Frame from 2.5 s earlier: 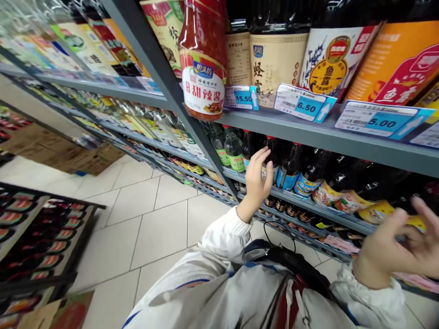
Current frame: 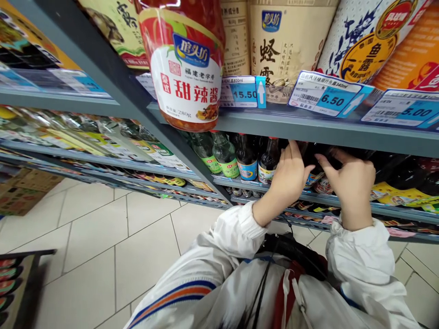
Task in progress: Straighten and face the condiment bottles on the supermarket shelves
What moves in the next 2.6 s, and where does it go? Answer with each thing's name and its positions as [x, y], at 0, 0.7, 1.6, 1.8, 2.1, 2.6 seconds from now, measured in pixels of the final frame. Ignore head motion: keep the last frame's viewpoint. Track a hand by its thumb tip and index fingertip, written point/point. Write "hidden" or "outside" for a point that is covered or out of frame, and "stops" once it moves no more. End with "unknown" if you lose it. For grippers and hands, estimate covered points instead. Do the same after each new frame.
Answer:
left hand: [311, 161]/[301, 141] [285, 145]/[270, 136] [283, 141]/[271, 139] [280, 145]/[269, 139] [268, 148]/[265, 137] [277, 151]/[268, 142]

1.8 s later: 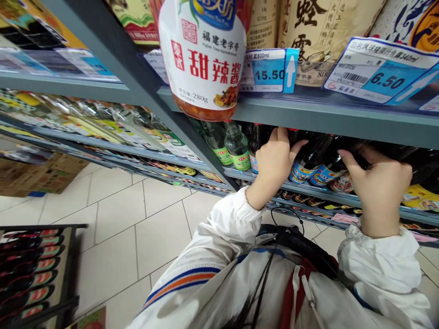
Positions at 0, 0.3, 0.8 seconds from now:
left hand: [299, 139]/[287, 132] [287, 142]/[284, 129] [295, 146]/[285, 135]

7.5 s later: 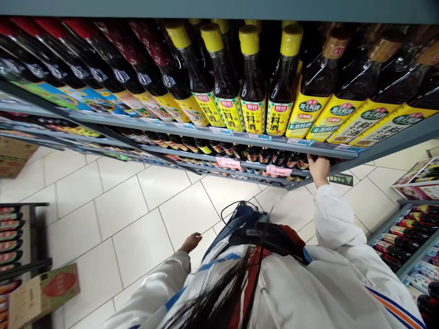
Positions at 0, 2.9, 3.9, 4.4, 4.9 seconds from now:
small dark sauce jar with black lid: hidden hidden [263, 153] [252, 153] [249, 151]
right hand: [309, 156]/[316, 159] [278, 154]/[286, 152] [260, 144]/[271, 143] [246, 154]/[257, 149] [244, 142]/[255, 141]

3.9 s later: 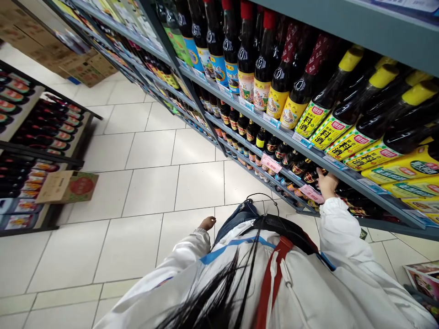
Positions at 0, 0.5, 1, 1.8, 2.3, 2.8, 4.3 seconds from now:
small dark sauce jar with black lid: [314, 175] [307, 170] [304, 167] hidden hidden hidden hidden
left hand: [220, 221]/[217, 219] [225, 214]/[222, 212] [223, 225]/[220, 223] [260, 170]/[262, 163] [291, 144]/[295, 143] [292, 146]/[295, 139] [276, 137]/[281, 135]
right hand: [318, 166]/[326, 169] [303, 168]/[313, 169] [306, 157]/[314, 161] [290, 150]/[299, 155] [294, 153]/[304, 155] [293, 150]/[304, 147] [293, 150]/[303, 146]

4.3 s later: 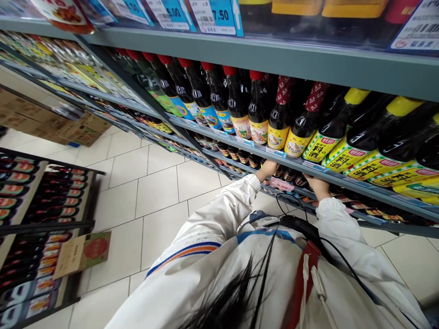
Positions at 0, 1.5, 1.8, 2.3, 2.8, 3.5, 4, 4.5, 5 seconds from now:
left hand: [282, 162]/[286, 158] [215, 186]/[219, 183] [213, 185]/[217, 182] [230, 171]/[233, 163] [253, 153]/[252, 152] [231, 147]/[232, 144] [241, 150]/[241, 148] [225, 149]/[229, 145] [227, 143]/[233, 142]
right hand: [303, 171]/[312, 164] [257, 151]/[264, 153] [257, 149]/[265, 145] [259, 152]/[265, 147] [260, 151]/[268, 146] [260, 153]/[267, 152] [262, 155]/[267, 156] [260, 156]/[267, 157] [253, 178]/[269, 176]

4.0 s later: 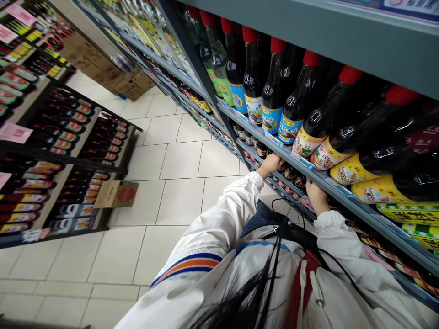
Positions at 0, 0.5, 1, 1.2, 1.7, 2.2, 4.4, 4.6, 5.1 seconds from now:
left hand: [284, 160]/[284, 156] [268, 155]/[272, 151] [272, 149]/[277, 148] [271, 148]/[281, 147] [254, 148]/[260, 146] [262, 145]/[261, 138] unknown
right hand: [309, 175]/[312, 177] [306, 175]/[312, 178] [292, 201]/[311, 204] [285, 217]/[302, 224] [290, 229]/[306, 237] [282, 213]/[296, 217] [276, 210]/[286, 213] [276, 209]/[285, 212] [274, 205]/[284, 207]

